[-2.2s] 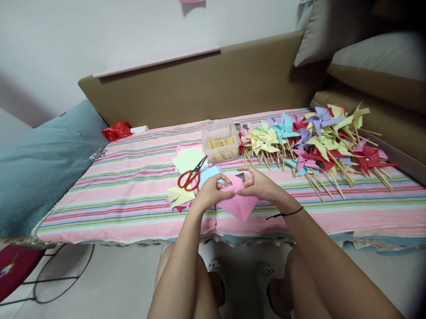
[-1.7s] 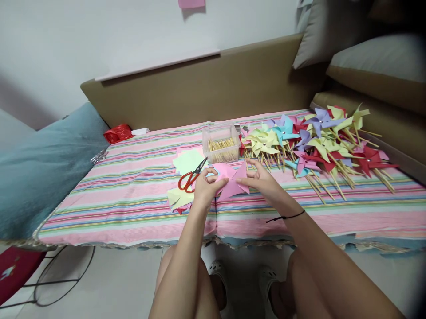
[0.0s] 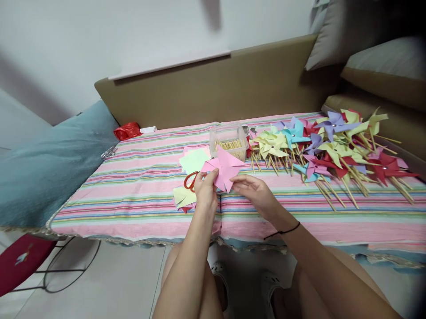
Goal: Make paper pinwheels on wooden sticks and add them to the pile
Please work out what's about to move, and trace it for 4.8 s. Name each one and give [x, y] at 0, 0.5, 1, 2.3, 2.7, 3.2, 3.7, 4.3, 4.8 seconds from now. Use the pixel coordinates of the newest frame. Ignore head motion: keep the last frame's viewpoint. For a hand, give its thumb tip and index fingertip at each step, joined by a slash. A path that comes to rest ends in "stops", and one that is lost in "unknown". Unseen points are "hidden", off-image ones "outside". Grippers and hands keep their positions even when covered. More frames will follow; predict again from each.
pink pinwheel paper: [223, 168] [232, 169] [239, 169] [242, 178] [241, 182] [242, 184] [243, 184] [242, 185] [216, 174]
left hand: [219, 169]/[208, 172] [229, 171]/[212, 175] [234, 172]/[217, 176] [235, 178]/[216, 174] [238, 182]/[216, 175] [242, 184]/[221, 175] [243, 183]/[222, 175] [241, 185]/[222, 174] [216, 174]/[196, 170]
right hand: [235, 187]/[233, 180] [241, 175]/[241, 177] [239, 175]/[244, 175] [260, 171]/[259, 161] [254, 181]/[253, 183] [243, 187]/[247, 185] [245, 185]/[257, 167] [244, 184]/[253, 163] [248, 182]/[247, 186]

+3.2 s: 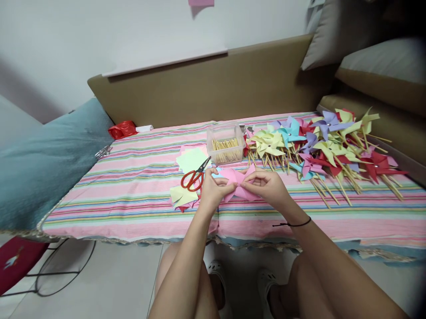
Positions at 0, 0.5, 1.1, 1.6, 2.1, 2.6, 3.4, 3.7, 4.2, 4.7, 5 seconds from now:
pink pinwheel paper: [238, 183] [240, 183] [239, 184] [213, 173] [212, 174] [213, 174] [222, 174] [223, 174] [225, 176] stops
small metal thumbtack: hidden hidden hidden hidden hidden hidden hidden [258, 189] [263, 181] [261, 178] [260, 177]
left hand: [239, 183]/[217, 174] [240, 182]/[219, 174] [238, 183]/[219, 173] [213, 173]/[193, 169] [211, 174]/[192, 170] [212, 173]/[192, 169] [221, 173]/[201, 169] [220, 173]/[202, 169] [223, 175]/[204, 170] stops
right hand: [240, 185]/[244, 184] [241, 184]/[254, 166] [240, 183]/[250, 162] [244, 181]/[244, 185] [243, 184]/[240, 188] [256, 176]/[256, 179] [264, 192]/[263, 193] [262, 190]/[263, 194] [266, 181]/[266, 182] [267, 181]/[262, 179] [268, 181]/[260, 180]

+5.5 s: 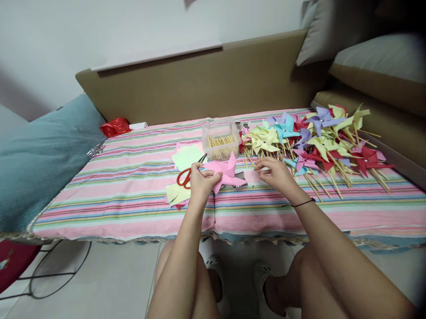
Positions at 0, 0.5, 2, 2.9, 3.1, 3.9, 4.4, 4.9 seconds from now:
pink pinwheel paper: [224, 173] [225, 173] [230, 170] [235, 172] [236, 173] [237, 173] [229, 172] [179, 167]
small metal thumbtack: [255, 169] [255, 166] [234, 175] hidden hidden hidden hidden hidden
left hand: [222, 173]/[203, 167] [222, 172]/[204, 167] [234, 174]/[212, 167] [236, 175]/[216, 165] [235, 176]/[215, 165] [236, 175]/[216, 165] [229, 173]/[211, 167] [175, 165]/[167, 169]
right hand: [263, 174]/[255, 172] [257, 167]/[256, 166] [235, 174]/[236, 177] [236, 175]/[248, 151] [235, 176]/[248, 151] [237, 175]/[250, 152] [243, 168]/[250, 152] [225, 147]/[226, 147]

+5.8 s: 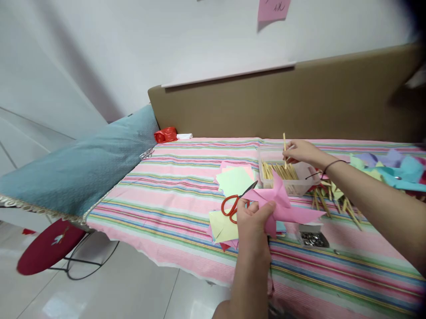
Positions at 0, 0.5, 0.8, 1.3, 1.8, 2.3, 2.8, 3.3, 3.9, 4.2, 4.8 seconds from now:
pink pinwheel paper: [278, 205] [332, 236] [377, 268] [386, 267] [379, 263] [365, 261] [329, 212] [295, 203] outside outside outside
wooden stick: [285, 151] outside outside outside outside outside [382, 260] [347, 251] outside outside outside
left hand: [277, 200]/[258, 198] [329, 227]/[289, 201] [376, 259]/[313, 207] [390, 259]/[320, 208] [392, 259]/[314, 206] [380, 250]/[305, 199] [331, 214]/[283, 193] [297, 201]/[263, 194] [320, 202]/[292, 190] [315, 205]/[294, 196] [314, 213]/[293, 203]
right hand: [283, 155]/[282, 155] [382, 249]/[357, 243] [408, 265]/[384, 263] [406, 271]/[380, 267] [407, 271]/[382, 259] [399, 275]/[381, 261] [357, 258]/[336, 252] [336, 267]/[332, 272] outside unknown

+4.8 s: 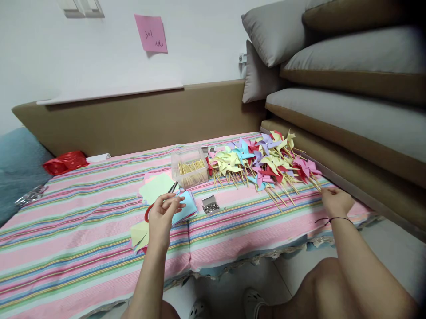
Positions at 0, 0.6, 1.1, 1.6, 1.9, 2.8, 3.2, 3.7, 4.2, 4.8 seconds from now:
light blue paper square: [184, 206] [184, 206] [184, 206] [184, 206] [184, 206] [181, 206] [181, 201] [204, 196] [194, 209] [196, 209]
left hand: [180, 198]/[175, 196] [177, 200]/[172, 199] [177, 208]/[174, 206] [185, 224]/[184, 215] [181, 223]/[181, 216] [171, 213]/[176, 215] [167, 203]/[169, 208] [169, 195]/[185, 200] [193, 209]/[191, 201] [195, 209]/[194, 204]
right hand: [322, 188]/[323, 192] [315, 178]/[335, 175] [233, 194]/[233, 178] [201, 214]/[196, 212] [198, 211]/[194, 210] [193, 212]/[190, 206] [197, 200]/[198, 194] [212, 201]/[212, 204] [208, 211]/[203, 211] [202, 209]/[207, 207]

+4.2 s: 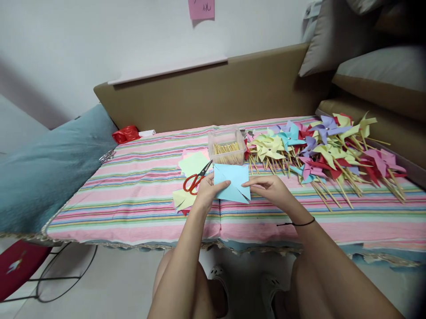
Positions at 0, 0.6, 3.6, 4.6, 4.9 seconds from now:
light blue paper square: [232, 183] [234, 183] hidden outside outside

